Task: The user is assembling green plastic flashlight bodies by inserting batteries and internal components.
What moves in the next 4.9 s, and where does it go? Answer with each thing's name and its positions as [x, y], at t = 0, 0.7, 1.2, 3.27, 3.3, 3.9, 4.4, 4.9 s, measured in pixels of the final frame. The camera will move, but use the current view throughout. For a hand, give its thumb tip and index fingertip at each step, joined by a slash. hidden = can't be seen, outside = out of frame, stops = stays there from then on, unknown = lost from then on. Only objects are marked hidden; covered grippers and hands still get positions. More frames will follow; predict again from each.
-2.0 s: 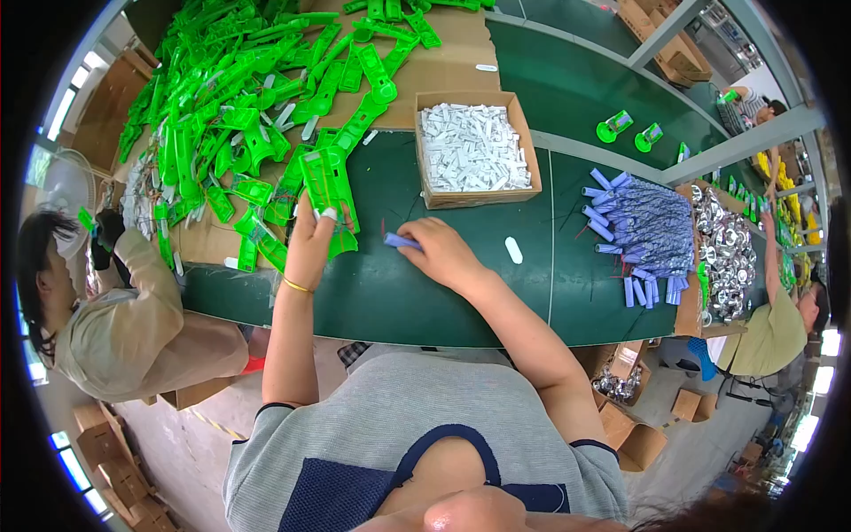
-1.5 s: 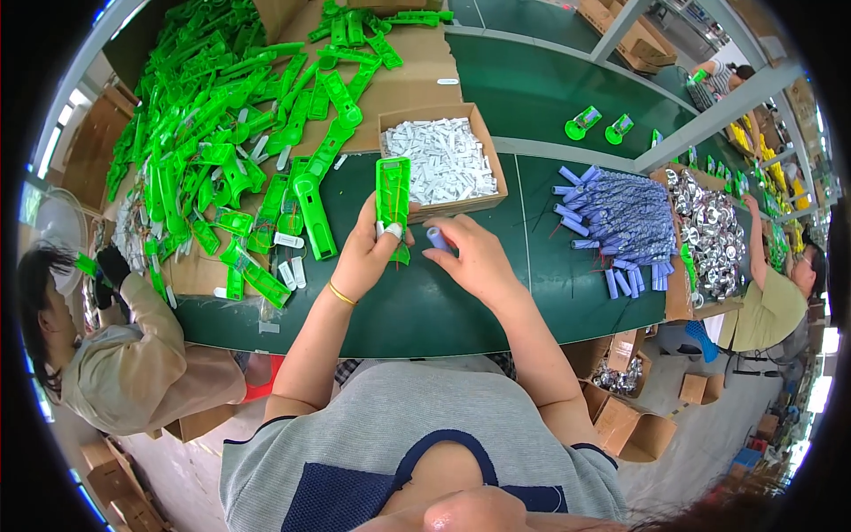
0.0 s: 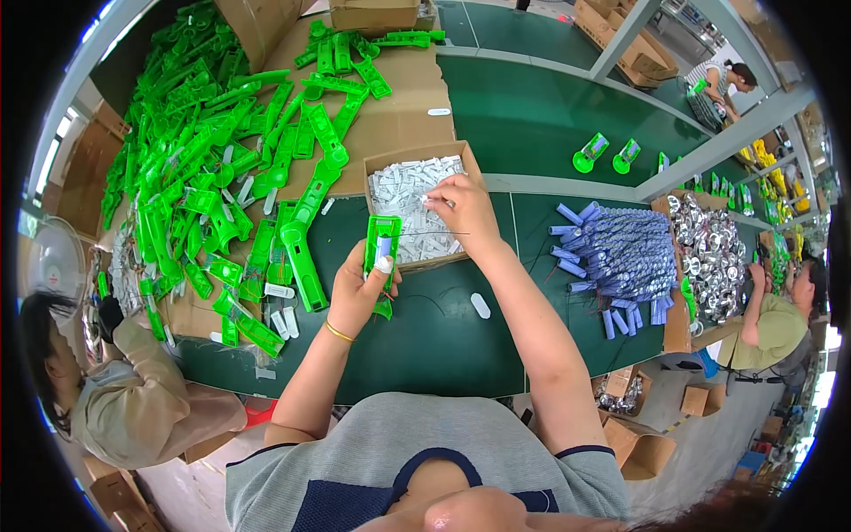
green flashlight body: [382, 261] [407, 223] [432, 212] [579, 151] stops
green flashlight body: hidden hidden hidden [329, 179] [331, 179] [371, 205] [385, 217] [429, 246]
blue cylindrical battery: [383, 250] [407, 204] [439, 205] [585, 146] stops
small white plastic piece: [427, 199] [431, 245] [446, 196] hidden hidden hidden hidden hidden
left hand: [391, 257]/[392, 253] [418, 242]/[409, 211] [443, 240]/[431, 202] [314, 211]/[297, 174] [314, 217]/[299, 178] [355, 226]/[396, 199] [387, 241]/[396, 214] [418, 268]/[419, 236]
right hand: [432, 205]/[435, 197] [430, 251]/[431, 232] [457, 206]/[458, 194] [323, 174]/[339, 144] [333, 176]/[348, 137] [430, 251]/[396, 220] [485, 269]/[482, 255] [455, 239]/[454, 207]

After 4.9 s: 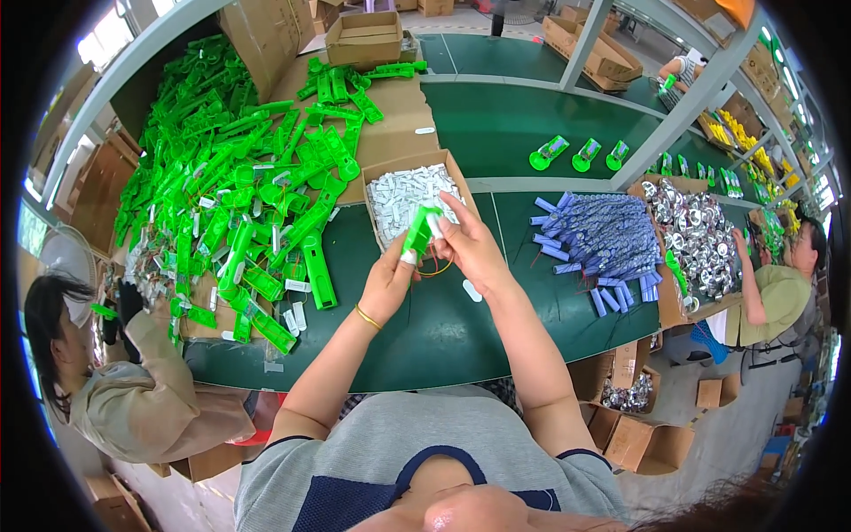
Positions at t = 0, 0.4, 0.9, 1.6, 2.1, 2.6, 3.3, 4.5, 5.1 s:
green flashlight body: [420, 233] [425, 257] [431, 264] [431, 244] [441, 249] [435, 253] [421, 269] [407, 194] [505, 147]
blue cylindrical battery: hidden hidden hidden [557, 251] [555, 250] [469, 257] [423, 261] [411, 186] [513, 133]
small white plastic piece: hidden hidden hidden hidden hidden hidden hidden [417, 168] [515, 112]
left hand: [412, 253]/[412, 228] [413, 259]/[417, 231] [418, 258]/[428, 236] [435, 262]/[433, 236] [444, 269]/[450, 244] [440, 273]/[444, 246] [423, 276]/[429, 259] [407, 206]/[408, 192] [306, 177]/[299, 163]
right hand: [440, 221]/[438, 198] [441, 236]/[437, 216] [445, 262]/[438, 248] [442, 274]/[456, 241] [550, 258]/[550, 249] [464, 272]/[462, 257] [427, 266]/[426, 245] [424, 172]/[427, 171] [513, 112]/[512, 113]

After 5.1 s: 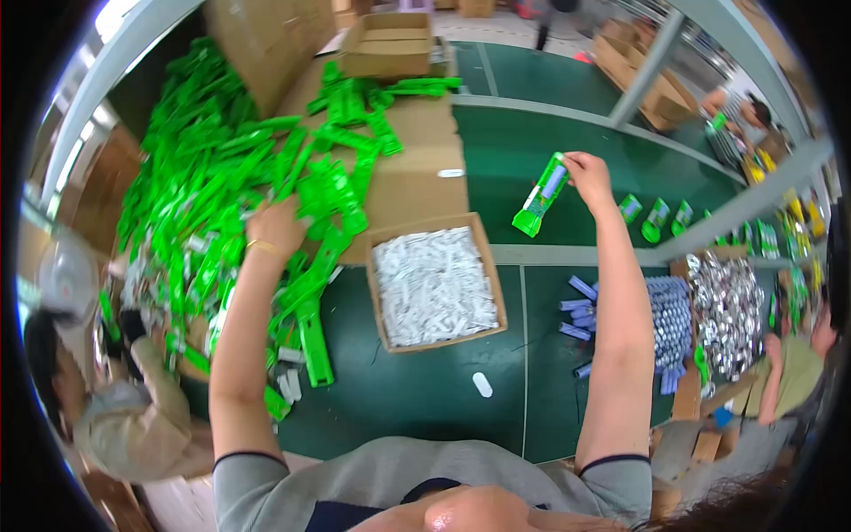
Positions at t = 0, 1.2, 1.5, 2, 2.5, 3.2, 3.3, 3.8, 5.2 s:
green flashlight body: [541, 194] [584, 237] stops
green flashlight body: hidden [326, 308] [362, 298] [428, 334] [445, 356] [470, 346] [466, 341] [448, 336] [388, 324]
blue cylindrical battery: [553, 182] [590, 233] stops
left hand: [303, 225]/[295, 205] [339, 321]/[349, 283] [374, 320]/[386, 298] [422, 355]/[427, 317] [428, 368]/[445, 323] [460, 373]/[457, 326] [460, 371]/[454, 325] [450, 358]/[455, 330] [389, 330]/[401, 320]
right hand: [558, 159]/[555, 158] [386, 365]/[364, 362] [477, 361]/[474, 344] [463, 318]/[459, 297] [471, 333]/[468, 318] [481, 369]/[485, 328] [478, 362]/[500, 324] [472, 372]/[480, 355] [440, 260]/[439, 256]

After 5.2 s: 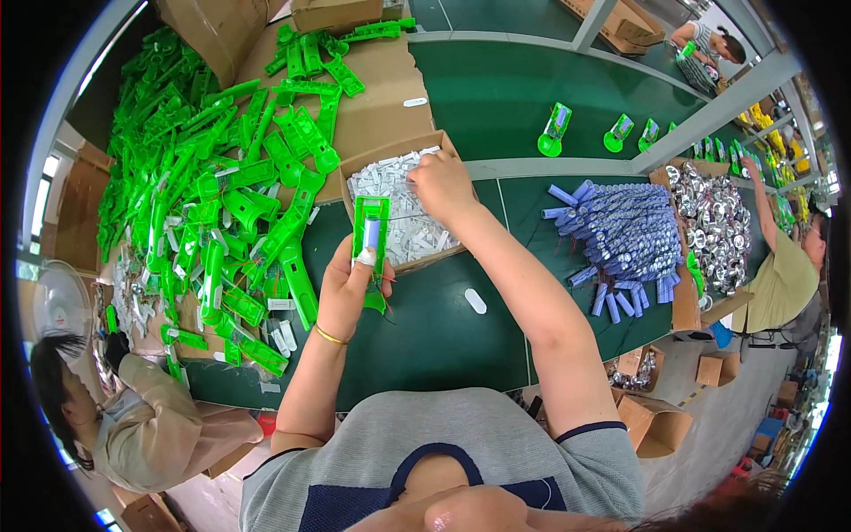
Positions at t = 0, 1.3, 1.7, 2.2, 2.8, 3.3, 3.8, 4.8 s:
green flashlight body: [370, 247] [407, 139] [434, 128] [516, 124] [537, 122] stops
green flashlight body: hidden hidden hidden hidden [277, 157] [353, 229] [390, 228] [417, 238]
blue cylindrical battery: [371, 235] [416, 137] [446, 112] [524, 115] [544, 116] stops
left hand: [370, 251]/[382, 242] [417, 160]/[409, 142] [386, 138]/[381, 126] [234, 190]/[231, 172] [279, 172]/[285, 130] [349, 242]/[360, 211] [384, 259]/[377, 227] [410, 262]/[409, 229]
right hand: [414, 184]/[412, 179] [427, 119]/[430, 110] [460, 87]/[454, 86] [535, 97]/[539, 102] [324, 240]/[313, 249] [438, 204]/[426, 197] [442, 224]/[434, 206] [448, 225]/[443, 196]

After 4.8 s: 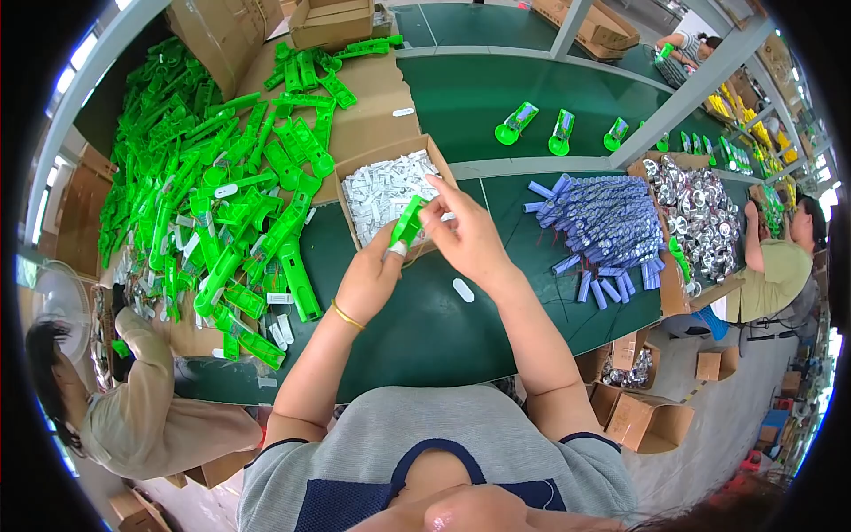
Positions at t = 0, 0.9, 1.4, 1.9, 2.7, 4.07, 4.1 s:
green flashlight body: [407, 226] [424, 243] [412, 250] [430, 252] [381, 245] [424, 129] [427, 127]
blue cylindrical battery: hidden hidden hidden [449, 265] [381, 236] [426, 120] [429, 118]
left hand: [401, 249]/[401, 221] [427, 266]/[411, 226] [420, 272]/[424, 240] [431, 280]/[431, 234] [382, 242]/[390, 242] [433, 139]/[431, 120] [435, 137]/[433, 117]
right hand: [435, 213]/[430, 187] [436, 265]/[453, 227] [547, 275]/[545, 260] [454, 268]/[458, 239] [412, 220]/[401, 201] [446, 144]/[449, 129] [448, 142]/[451, 128]

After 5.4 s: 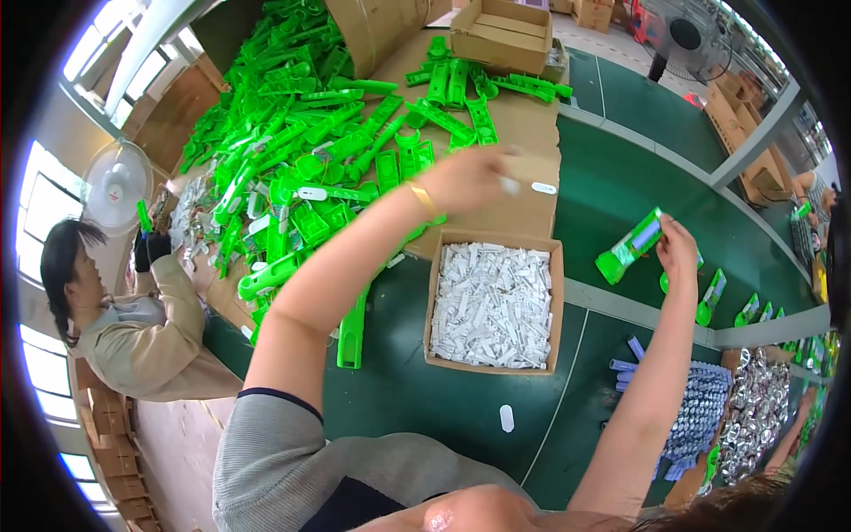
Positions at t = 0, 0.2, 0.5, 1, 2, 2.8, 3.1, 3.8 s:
green flashlight body: [630, 246] [652, 269] stops
green flashlight body: hidden hidden [366, 110] [390, 195] [482, 340] [502, 353] [508, 348] [496, 356]
blue cylindrical battery: [645, 234] [664, 263] stops
left hand: [500, 186]/[502, 149] [347, 148]/[337, 132] [360, 143]/[356, 126] [401, 243]/[413, 199] [457, 359]/[475, 329] [487, 377]/[496, 327] [501, 371]/[520, 351] [484, 382]/[506, 351]
right hand: [660, 214]/[657, 212] [665, 227]/[673, 223] [547, 207]/[564, 181] [424, 369]/[418, 345] [531, 339]/[542, 317] [500, 382]/[537, 357] [531, 394]/[545, 379] [528, 370]/[534, 350]

